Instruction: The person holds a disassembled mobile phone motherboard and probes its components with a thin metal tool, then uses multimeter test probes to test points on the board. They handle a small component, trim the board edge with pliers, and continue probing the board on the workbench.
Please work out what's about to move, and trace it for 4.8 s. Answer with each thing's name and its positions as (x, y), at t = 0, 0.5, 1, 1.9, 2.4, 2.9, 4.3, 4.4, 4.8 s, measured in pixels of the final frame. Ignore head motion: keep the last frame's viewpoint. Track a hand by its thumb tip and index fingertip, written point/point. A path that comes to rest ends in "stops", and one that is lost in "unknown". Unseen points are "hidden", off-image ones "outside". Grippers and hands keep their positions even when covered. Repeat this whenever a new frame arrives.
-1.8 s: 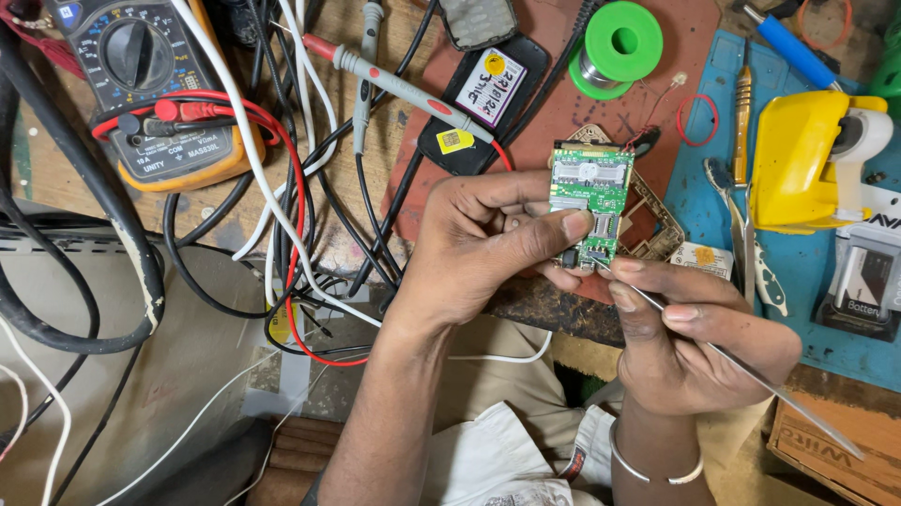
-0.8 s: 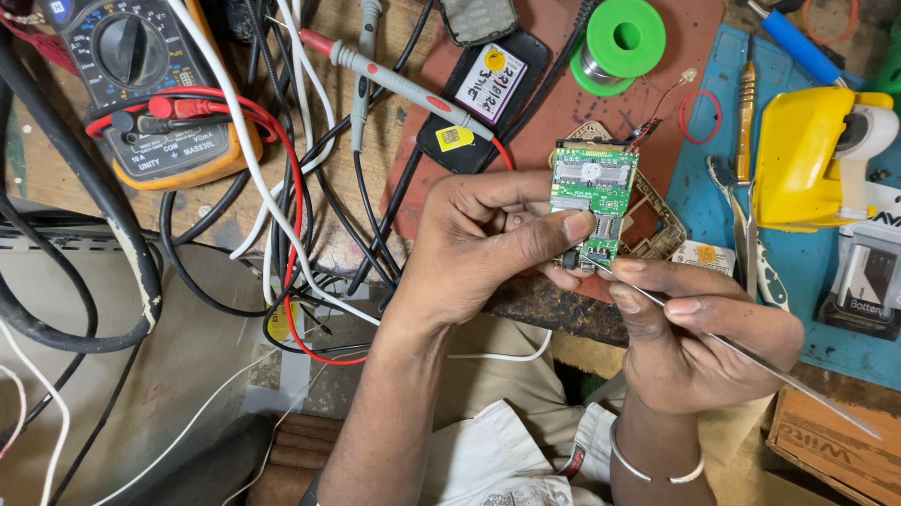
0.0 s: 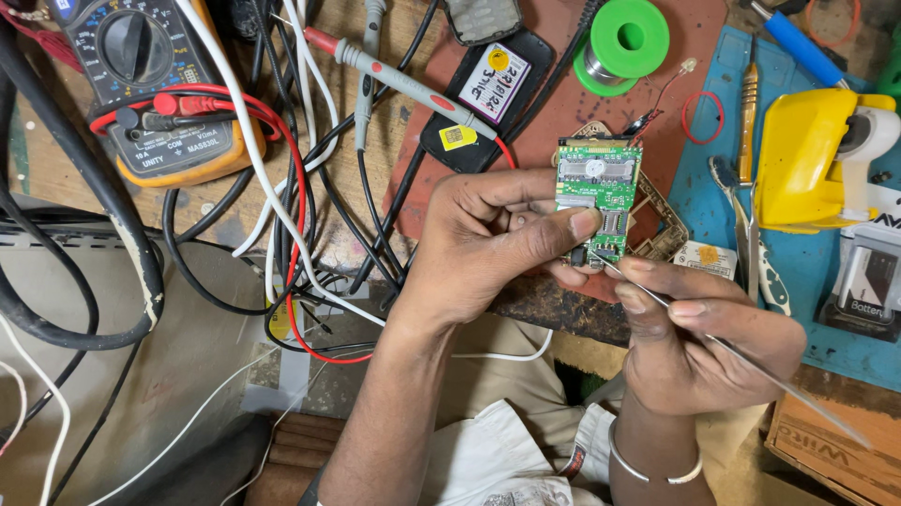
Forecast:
green phone motherboard: (595, 198) (599, 198) (604, 199) (603, 204) (604, 209) (600, 201) (645, 279) (630, 244) (641, 183)
thin metal tweezers: (729, 349) (739, 343) (763, 329) (761, 337) (762, 327) (759, 337) (893, 340) (893, 338) outside
small white sticker label: (574, 202) (577, 202) (582, 208) (579, 206) (579, 214) (578, 205) (613, 301) (603, 265) hidden
left hand: (581, 222)/(599, 188) (578, 227)/(593, 189) (588, 233)/(602, 195) (584, 231)/(600, 196) (587, 237)/(600, 214) (576, 227)/(594, 193) (630, 330)/(638, 278) (621, 293)/(627, 241) (641, 244)/(639, 204)
right hand: (636, 283)/(702, 299) (640, 285)/(704, 294) (666, 281)/(742, 294) (640, 281)/(712, 290) (645, 289)/(708, 288) (644, 281)/(711, 287) (836, 333)/(823, 283) (835, 338)/(810, 287) (802, 333)/(776, 289)

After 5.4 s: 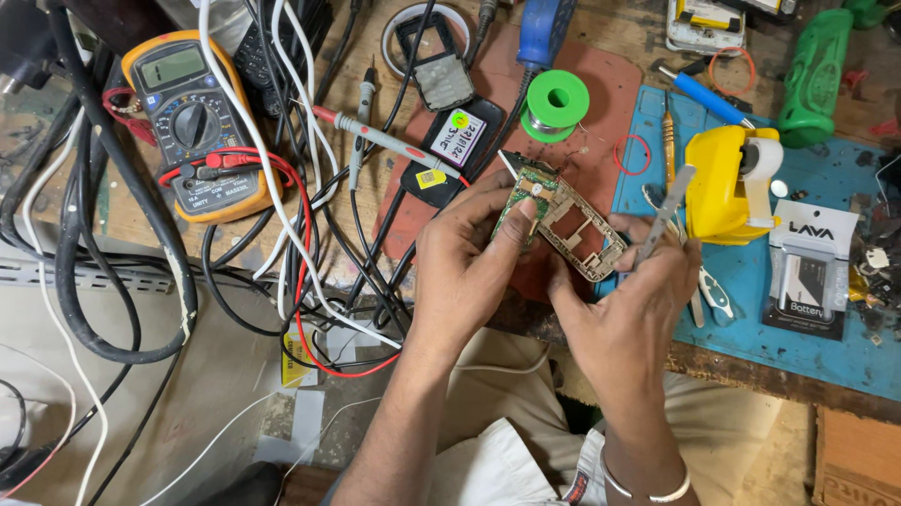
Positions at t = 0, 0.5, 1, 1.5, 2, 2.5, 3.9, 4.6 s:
green phone motherboard: (529, 197) (517, 216) (522, 228) (537, 233) stops
thin metal tweezers: (662, 222) (673, 215) (760, 233) (755, 273) stops
red-tipped multimeter probe: (389, 142) (389, 142) (389, 142) (389, 142) (389, 142) (381, 132) (819, 347) (647, 359)
black-tipped multimeter probe: (360, 128) (360, 128) (360, 128) (360, 128) (360, 128) (370, 116) (464, 420) (430, 377)
beige phone housing frame: (581, 232) (597, 218) (602, 212) stops
left hand: (526, 207)/(529, 190) (525, 239)/(507, 220) (537, 254)/(507, 211) (476, 220)/(449, 205) (258, 192)/(246, 208) (357, 190)/(345, 169) (568, 316)/(573, 279) (501, 336)/(475, 319)
right hand: (553, 267)/(625, 260) (563, 248)/(639, 253) (738, 288)/(701, 298) (813, 301)/(838, 283) (626, 286)/(642, 286) (415, 180)/(405, 172) (707, 390)/(767, 370) (635, 328)/(649, 298)

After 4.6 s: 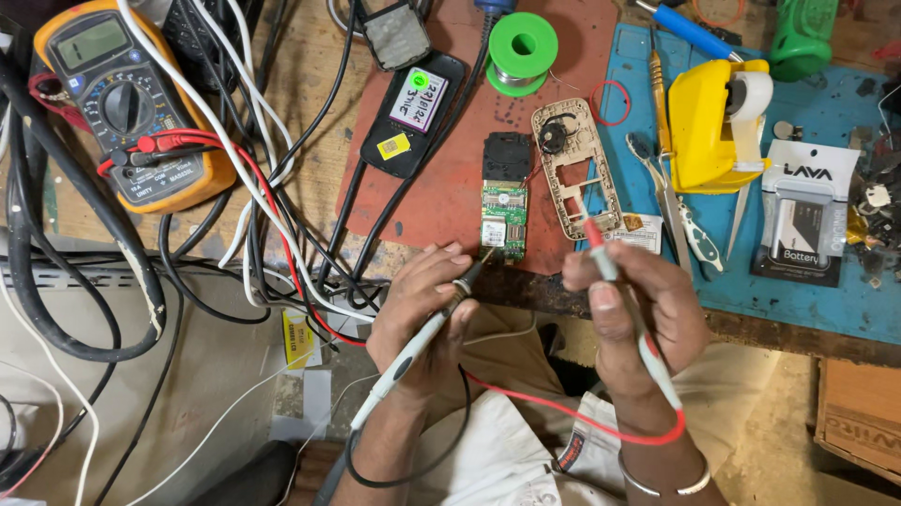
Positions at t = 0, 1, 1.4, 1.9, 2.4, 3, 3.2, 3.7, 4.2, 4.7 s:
red-tipped multimeter probe: (631, 316) (608, 334) (606, 333) (606, 335) (605, 335) (604, 335) (603, 335) (603, 337) (616, 337) (619, 328)
black-tipped multimeter probe: (412, 351) (444, 344) (447, 346) (448, 348) (448, 349) (446, 350) (445, 350) (444, 349) (423, 341) (424, 333)
left hand: (472, 306)/(444, 290) (503, 298)/(470, 290) (501, 291)/(471, 293) (499, 290)/(474, 295) (499, 290)/(474, 292) (498, 289)/(472, 293) (499, 290)/(471, 292) (497, 289)/(471, 293) (487, 286)/(456, 290) (486, 277)/(458, 280)
right hand: (609, 286)/(625, 254) (557, 291)/(572, 285) (555, 294)/(569, 281) (555, 293)/(572, 282) (552, 295)/(572, 281) (553, 293)/(572, 282) (554, 294)/(572, 283) (552, 293)/(570, 282) (568, 295)/(582, 281) (567, 288)/(580, 275)

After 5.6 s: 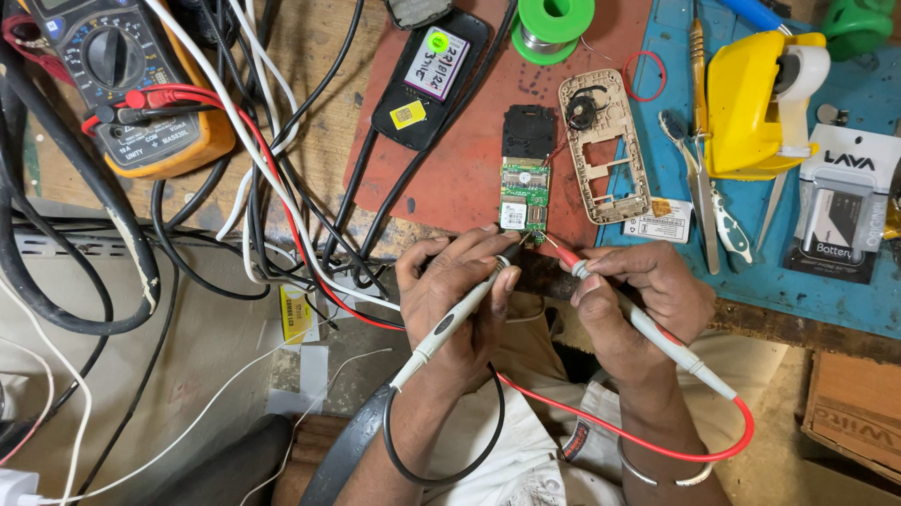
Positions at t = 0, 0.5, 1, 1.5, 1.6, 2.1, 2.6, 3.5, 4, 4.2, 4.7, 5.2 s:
red-tipped multimeter probe: (646, 323) (647, 325) (576, 324) (542, 346) (532, 355) (397, 333) (446, 303) (444, 304) (445, 304) (448, 304) (456, 300) (457, 300)
black-tipped multimeter probe: (449, 320) (451, 322) (481, 370) (473, 452) (462, 464) (700, 343) (674, 308) stops
left hand: (514, 266)/(488, 267) (515, 268)/(488, 271) (553, 311)/(527, 291) (538, 373)/(600, 349) (539, 392)/(584, 362) (449, 300)/(443, 270) (502, 272)/(490, 253) (508, 266)/(499, 250) stops
right hand: (591, 282)/(601, 267) (589, 281)/(604, 266) (545, 311)/(564, 299) (541, 370)/(551, 352) (538, 373)/(561, 356) (660, 292)/(661, 241) (588, 247)/(590, 245) stops

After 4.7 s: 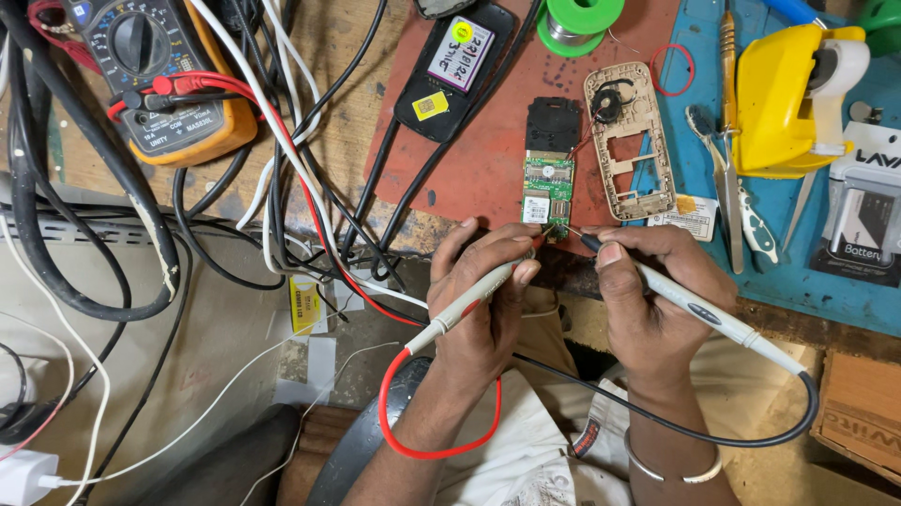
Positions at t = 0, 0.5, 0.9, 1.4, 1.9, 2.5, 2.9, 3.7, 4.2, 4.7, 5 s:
green phone motherboard: (549, 166) (549, 166) (549, 166) (549, 166) (549, 166) (548, 175) (565, 167) (530, 152) (538, 156) (543, 160) (549, 162)
red-tipped multimeter probe: (472, 295) (472, 296) (469, 322) (518, 370) (336, 122) (400, 106) (394, 93) stops
black-tipped multimeter probe: (694, 306) (694, 307) (681, 311) (494, 157) (317, 12) (339, 9) (331, 58) stops
small white sticker label: (535, 209) (535, 209) (535, 209) (535, 209) (535, 209) (552, 218) (550, 215) (546, 208) hidden hidden hidden
left hand: (538, 262)/(524, 245) (537, 263)/(524, 246) (535, 276)/(522, 254) (554, 360)/(580, 315) (312, 107)/(286, 21) (366, 111)/(340, 45) (557, 208)/(561, 181) (504, 177)/(502, 121) (521, 188)/(505, 120) (520, 192)/(507, 123) (528, 198)/(507, 128)
right hand: (611, 241)/(615, 245) (609, 241)/(616, 245) (637, 253)/(665, 232) (541, 274)/(620, 198) (540, 268)/(599, 219) (548, 250)/(592, 212) (598, 229)/(617, 209) (546, 229)/(591, 183) (557, 225)/(620, 161) (561, 244)/(659, 170) (565, 240)/(666, 168)

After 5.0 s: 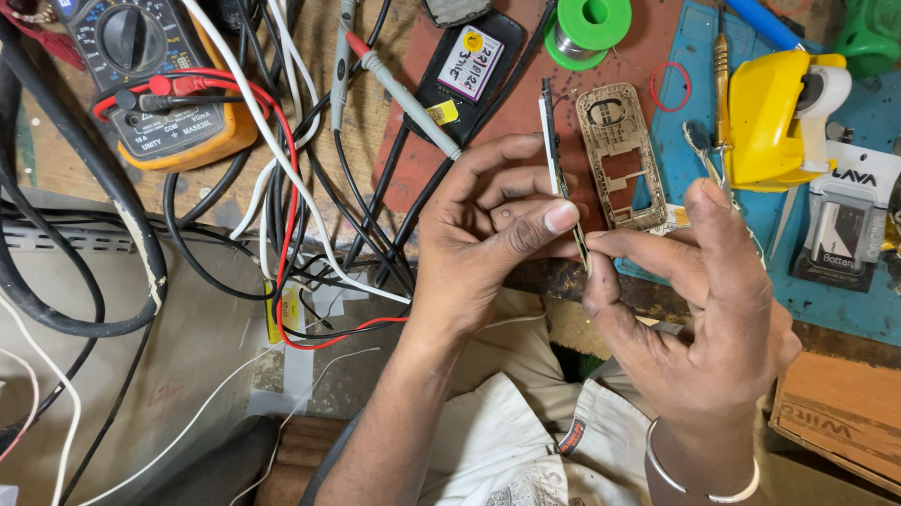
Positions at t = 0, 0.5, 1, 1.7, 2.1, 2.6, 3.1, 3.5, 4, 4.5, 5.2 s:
green phone motherboard: (562, 176) (575, 184) (584, 195) (574, 189) (566, 186) (577, 182) (571, 190) (544, 189) (527, 187) (531, 189) (536, 190)
small white sticker label: hidden hidden (573, 263) (569, 253) (566, 249) (569, 244) (595, 233) (666, 232) (570, 329) (622, 352) (668, 274)
left hand: (554, 213)/(530, 142) (558, 223)/(561, 153) (551, 235)/(571, 178) (547, 217)/(572, 171) (545, 215)/(564, 167) (548, 225)/(571, 170) (537, 222)/(569, 176) (495, 210)/(553, 186) (473, 212)/(538, 184) (477, 214)/(533, 179) (490, 221)/(538, 172)
right hand: (592, 256)/(714, 192) (577, 263)/(660, 172) (583, 286)/(639, 183) (608, 261)/(672, 181) (573, 267)/(589, 236) (581, 245)/(599, 230) (622, 234)/(618, 222) (704, 246)/(691, 240) (581, 347)/(586, 331) (624, 365)/(640, 358) (738, 289)/(765, 267)

